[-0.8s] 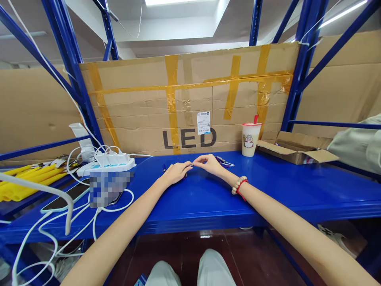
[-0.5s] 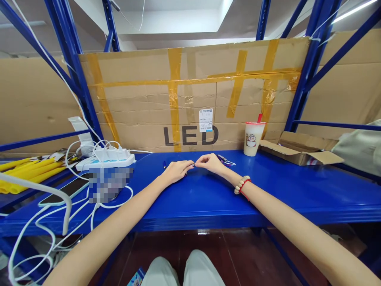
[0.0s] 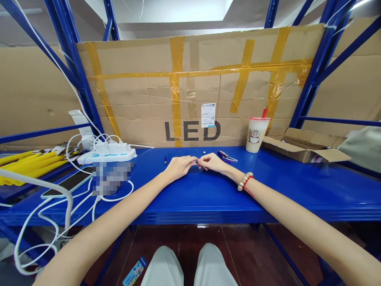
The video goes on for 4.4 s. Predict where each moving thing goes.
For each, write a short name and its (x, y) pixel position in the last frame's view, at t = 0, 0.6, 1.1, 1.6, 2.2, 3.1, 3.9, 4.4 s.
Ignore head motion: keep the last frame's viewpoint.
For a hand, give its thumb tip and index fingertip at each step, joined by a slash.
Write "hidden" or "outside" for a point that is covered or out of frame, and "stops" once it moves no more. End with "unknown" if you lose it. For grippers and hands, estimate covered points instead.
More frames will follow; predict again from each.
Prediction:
small purple pen-like tool with a metal tip: (196, 162) (192, 154) (192, 157) (193, 158) (193, 161) (193, 156) stops
left hand: (195, 163)/(197, 162) (191, 156)/(194, 152) (192, 158)/(194, 159) (193, 160)/(194, 161) (193, 161)/(195, 161) (195, 159)/(197, 154) (192, 159)/(192, 159) (194, 159)/(194, 159)
right hand: (196, 162)/(200, 168) (194, 155)/(194, 154) (195, 156)/(195, 154) (195, 157)/(196, 158) (196, 160)/(196, 159) (197, 155)/(198, 158) stops

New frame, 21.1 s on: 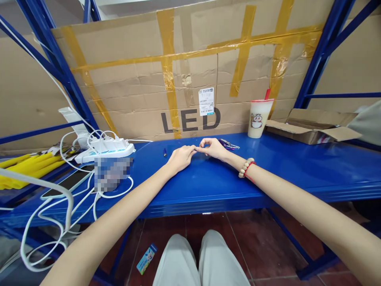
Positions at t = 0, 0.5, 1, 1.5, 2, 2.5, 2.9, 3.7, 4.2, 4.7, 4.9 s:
small purple pen-like tool with a metal tip: (193, 149) (188, 145) (186, 146) (188, 150) (193, 149) (194, 150) (192, 147) (193, 145) (194, 150) stops
left hand: (195, 152)/(196, 152) (190, 146)/(192, 147) (188, 147)/(188, 149) (190, 150)/(190, 155) (194, 150)/(196, 154) (195, 152)/(199, 150) (193, 149)/(197, 147) (193, 148)/(196, 147) (195, 151)/(196, 151) (195, 152)/(197, 154) (196, 153)/(198, 155)
right hand: (195, 149)/(202, 148) (195, 148)/(195, 145) (194, 149)/(193, 145) (191, 151)/(191, 150) (194, 149)/(196, 149) (197, 149)/(198, 150) (195, 146)/(196, 149) (196, 144)/(196, 145) (196, 149)/(198, 149) stops

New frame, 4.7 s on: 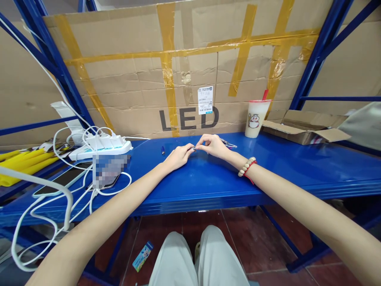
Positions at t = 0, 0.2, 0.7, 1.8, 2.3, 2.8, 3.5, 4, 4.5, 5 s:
left hand: (194, 150)/(196, 152) (195, 151)/(197, 153) (199, 155)/(200, 158) (197, 149)/(198, 150) (195, 148)/(196, 148) (192, 145)/(194, 143) (192, 146)/(194, 146) stops
right hand: (196, 147)/(197, 148) (196, 148)/(198, 150) (200, 152)/(207, 153) (198, 146)/(199, 148) (196, 143)/(199, 148) (196, 142)/(195, 144) stops

